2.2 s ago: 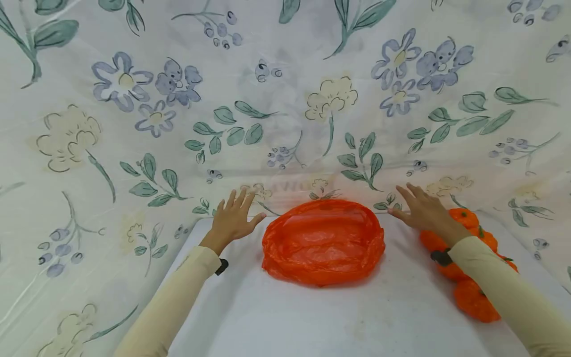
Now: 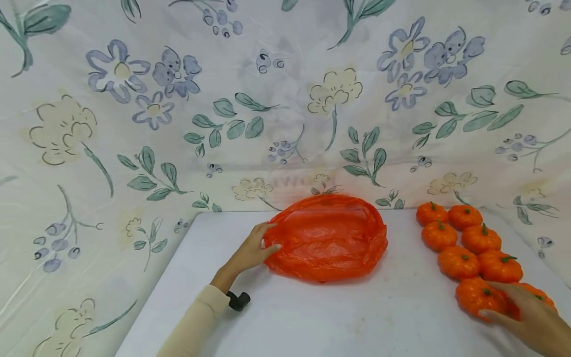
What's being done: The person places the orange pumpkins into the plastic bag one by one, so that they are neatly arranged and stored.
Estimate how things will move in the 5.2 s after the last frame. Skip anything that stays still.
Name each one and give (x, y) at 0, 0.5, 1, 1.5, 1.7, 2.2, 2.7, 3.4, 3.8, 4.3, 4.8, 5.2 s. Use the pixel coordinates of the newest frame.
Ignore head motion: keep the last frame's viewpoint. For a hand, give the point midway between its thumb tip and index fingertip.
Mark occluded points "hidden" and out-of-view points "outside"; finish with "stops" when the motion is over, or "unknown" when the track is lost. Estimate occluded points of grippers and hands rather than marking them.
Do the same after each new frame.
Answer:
small orange pumpkin: (480, 297) (480, 297) (477, 297) (473, 297) (468, 294) (434, 270) (379, 239) (325, 219) (311, 221) (305, 223) (304, 220) (304, 219)
right hand: (465, 296) (462, 296) (460, 297) (456, 296) (448, 291) (416, 271) (363, 240) (308, 220) (294, 222) (288, 220) (288, 216) (290, 215)

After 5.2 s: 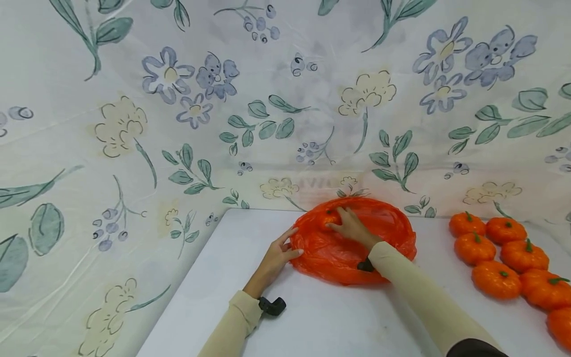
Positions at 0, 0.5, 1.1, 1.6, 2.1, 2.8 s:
right hand: (315, 216) (315, 218) (316, 220) (318, 221) (327, 220) (374, 226)

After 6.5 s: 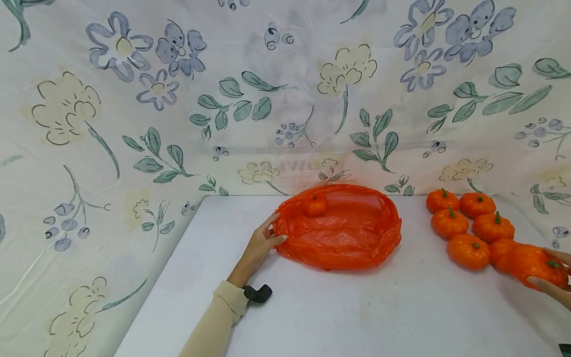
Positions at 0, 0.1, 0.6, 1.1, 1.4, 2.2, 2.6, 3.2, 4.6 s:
small orange pumpkin: hidden (526, 262) (454, 225) (383, 198) (361, 197) (316, 208) (303, 218) (300, 223) (300, 224)

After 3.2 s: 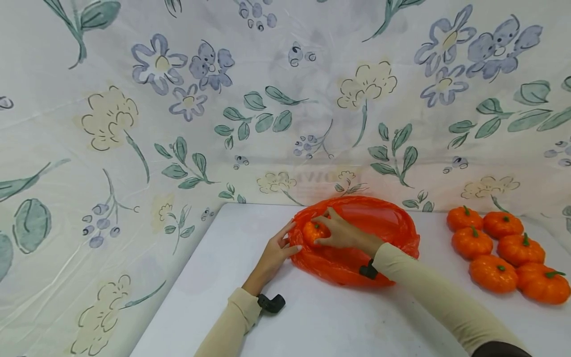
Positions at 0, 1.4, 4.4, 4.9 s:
small orange pumpkin: (543, 284) (543, 284) (552, 262) (511, 239)
right hand: (298, 231) (309, 225) (529, 245) (489, 230)

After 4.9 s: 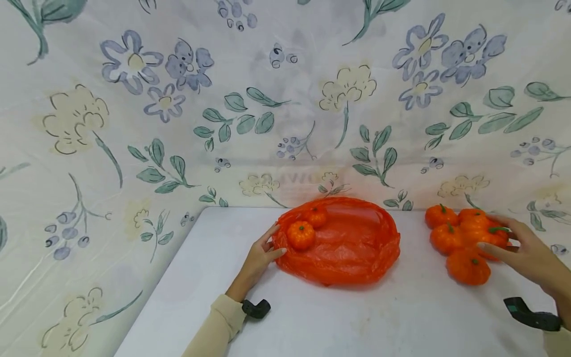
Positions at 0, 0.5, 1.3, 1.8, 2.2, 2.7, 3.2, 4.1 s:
small orange pumpkin: (484, 236) (419, 227) (350, 216) (340, 218) stops
right hand: (463, 227) (398, 220) (330, 213) (322, 214) (324, 212) stops

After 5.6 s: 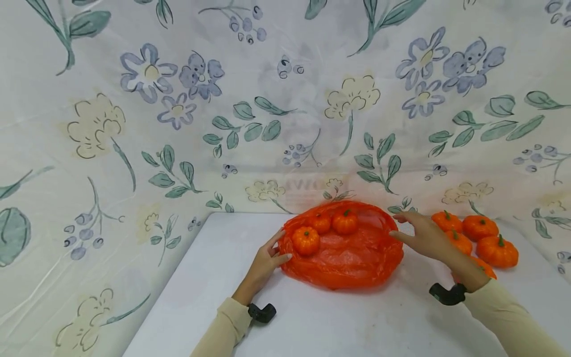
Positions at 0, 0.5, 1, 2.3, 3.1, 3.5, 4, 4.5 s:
small orange pumpkin: (482, 270) (482, 270) (482, 270) (475, 276) (445, 252) (403, 232) (364, 221) (341, 222)
right hand: (376, 225) (448, 246) (466, 263) (459, 270) (428, 250) (388, 229) (350, 219) (326, 220)

